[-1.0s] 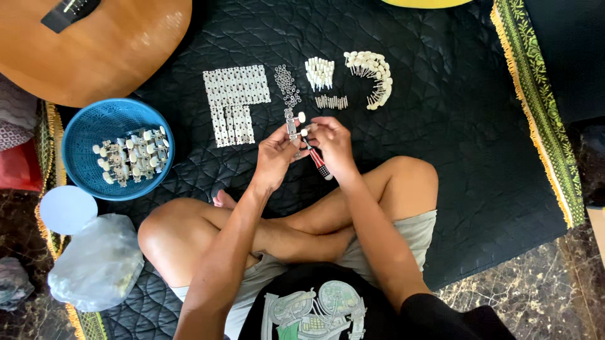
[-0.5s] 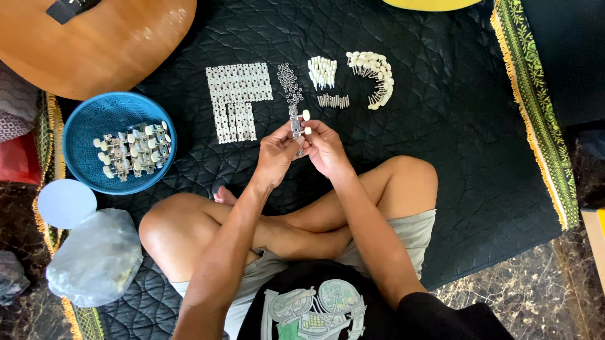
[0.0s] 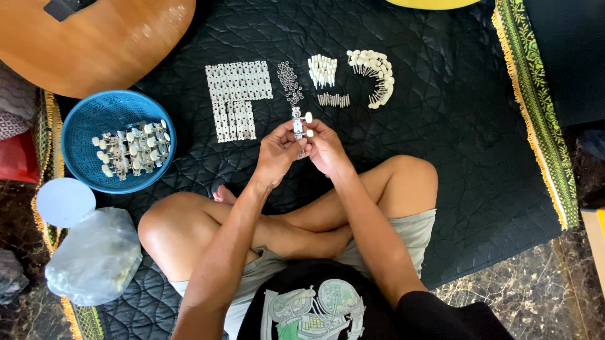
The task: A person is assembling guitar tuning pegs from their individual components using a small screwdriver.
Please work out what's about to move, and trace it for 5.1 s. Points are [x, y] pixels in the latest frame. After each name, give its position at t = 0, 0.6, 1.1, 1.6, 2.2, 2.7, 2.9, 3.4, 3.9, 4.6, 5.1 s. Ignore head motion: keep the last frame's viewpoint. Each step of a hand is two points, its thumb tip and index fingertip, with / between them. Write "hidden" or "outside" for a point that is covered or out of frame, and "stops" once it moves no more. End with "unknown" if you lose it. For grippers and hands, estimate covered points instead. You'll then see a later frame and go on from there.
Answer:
metal tuner plate with white knobs: [299, 132] [297, 141] [299, 141] [298, 138] [294, 135] [280, 125] [282, 124] [281, 123] [285, 120] stops
small metal gear: hidden hidden hidden hidden hidden hidden [301, 97] [301, 100] [291, 116] [290, 122] [288, 121]
left hand: [306, 140]/[302, 123] [305, 147]/[298, 138] [305, 148]/[300, 138] [303, 147]/[298, 137] [300, 141]/[295, 135] [285, 130]/[282, 128] [287, 129]/[284, 127] [287, 129]/[283, 125] [289, 129]/[286, 121] [289, 132]/[286, 122] [290, 133]/[286, 123]
right hand: [301, 128]/[302, 123] [300, 146]/[297, 134] [299, 144]/[298, 137] [295, 143]/[294, 133] [293, 138]/[290, 129] [304, 102]/[304, 97] [304, 100]/[305, 96] [304, 102]/[304, 101] [296, 118]/[293, 113] [293, 123]/[290, 121] [290, 122]/[289, 120]

